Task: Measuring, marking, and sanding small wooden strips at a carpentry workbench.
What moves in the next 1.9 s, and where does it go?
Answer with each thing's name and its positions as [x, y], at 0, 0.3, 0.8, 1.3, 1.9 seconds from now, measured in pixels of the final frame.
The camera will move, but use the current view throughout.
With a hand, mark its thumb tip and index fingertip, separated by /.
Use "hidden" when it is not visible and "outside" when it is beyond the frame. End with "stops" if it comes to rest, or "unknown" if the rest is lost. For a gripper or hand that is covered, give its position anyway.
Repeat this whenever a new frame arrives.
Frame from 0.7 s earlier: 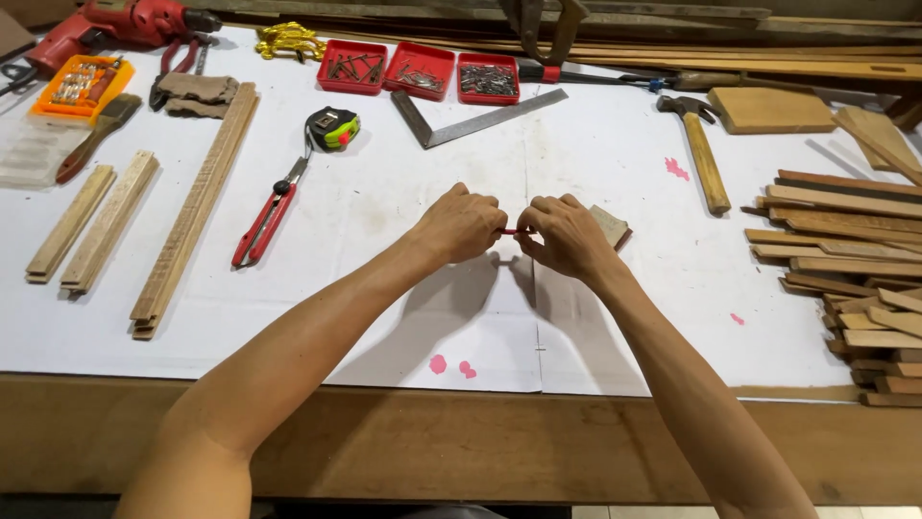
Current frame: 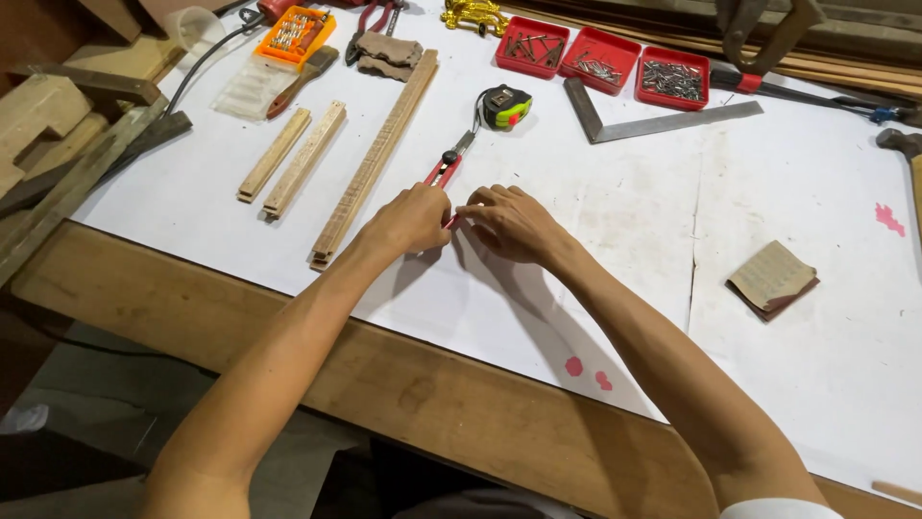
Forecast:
folded sandpaper: [771, 277] [771, 277] [771, 277] [759, 274] [779, 254]
left hand: [439, 236]/[437, 230] [443, 230]/[439, 222] [590, 240]/[588, 228] [744, 272]/[747, 249] [780, 262]/[770, 253]
right hand: [476, 229]/[457, 213] [480, 240]/[458, 218] [622, 248]/[611, 222] [743, 313]/[791, 234] [776, 299]/[842, 228]

